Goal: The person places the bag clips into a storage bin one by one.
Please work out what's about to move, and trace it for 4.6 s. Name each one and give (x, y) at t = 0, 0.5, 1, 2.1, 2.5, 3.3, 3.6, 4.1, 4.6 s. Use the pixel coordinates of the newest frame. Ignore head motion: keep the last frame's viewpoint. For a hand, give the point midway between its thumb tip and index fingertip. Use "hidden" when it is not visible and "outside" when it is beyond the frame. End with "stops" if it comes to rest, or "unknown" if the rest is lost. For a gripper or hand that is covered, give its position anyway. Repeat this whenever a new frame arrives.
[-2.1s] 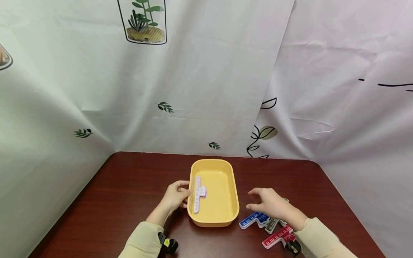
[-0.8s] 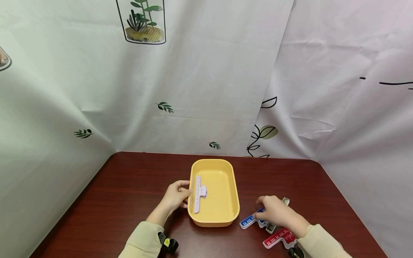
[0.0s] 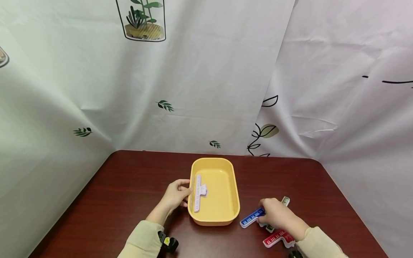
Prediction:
blue piano-pattern bag clip: (255, 216) (255, 216) (255, 216) (255, 212) (254, 208) (253, 202) (253, 199) (252, 194) (249, 190)
right hand: (258, 220) (260, 224) (261, 226) (259, 219) (257, 215) (255, 206) (255, 202) (254, 196) (251, 192)

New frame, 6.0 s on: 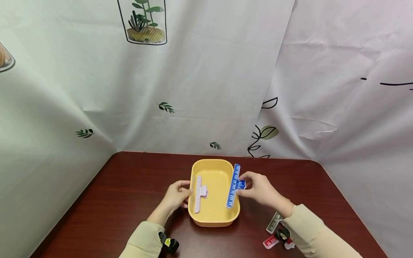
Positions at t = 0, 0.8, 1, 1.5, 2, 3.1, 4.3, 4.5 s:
blue piano-pattern bag clip: (235, 186) (227, 188) (226, 189) (220, 190) (217, 191) (211, 195) (208, 196) (208, 196)
right hand: (236, 189) (227, 191) (225, 191) (220, 192) (216, 194) (210, 198) (208, 200) (207, 200)

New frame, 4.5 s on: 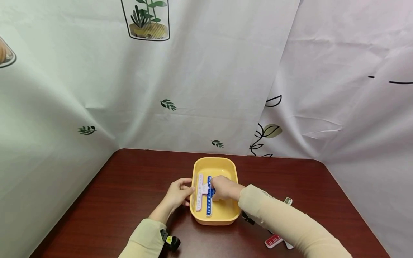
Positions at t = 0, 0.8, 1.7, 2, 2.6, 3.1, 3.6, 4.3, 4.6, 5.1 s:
right hand: (209, 199) (208, 200) (210, 194) (211, 193) (212, 189) (214, 187) (216, 187) (222, 186) (224, 188) (229, 189)

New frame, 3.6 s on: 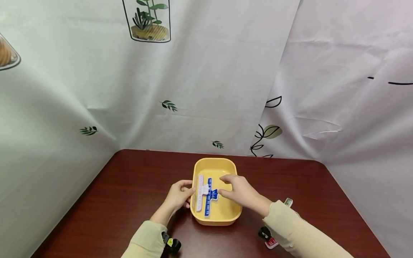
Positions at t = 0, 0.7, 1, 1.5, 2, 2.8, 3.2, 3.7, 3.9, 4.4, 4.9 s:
right hand: (217, 187) (223, 187) (225, 188) (229, 190) (236, 192) (247, 195) (253, 198) (262, 206) (267, 209) (276, 218) (284, 225)

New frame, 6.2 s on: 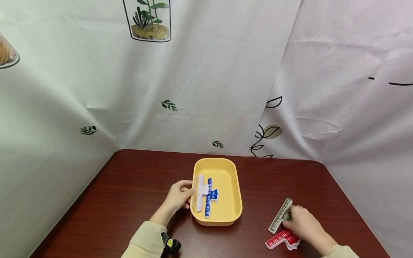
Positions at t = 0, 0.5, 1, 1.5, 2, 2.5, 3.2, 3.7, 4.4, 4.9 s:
gray-green piano-pattern bag clip: (281, 216) (280, 212) (274, 207) (270, 203) (266, 199) (263, 199) (259, 194) (255, 192) (247, 190) (244, 190)
right hand: (285, 223) (283, 215) (277, 210) (271, 206) (268, 203) (265, 202) (261, 196) (256, 194) (248, 191) (244, 191)

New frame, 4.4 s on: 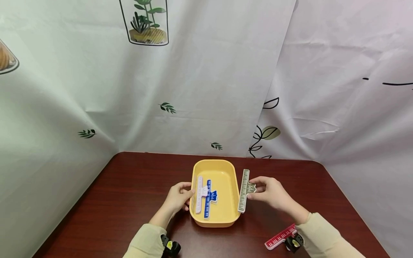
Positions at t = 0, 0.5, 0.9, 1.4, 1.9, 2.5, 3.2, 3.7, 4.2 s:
gray-green piano-pattern bag clip: (246, 191) (242, 190) (238, 190) (232, 192) (227, 194) (222, 195) stops
right hand: (247, 192) (243, 192) (238, 193) (232, 194) (227, 195) (223, 196) (220, 199) stops

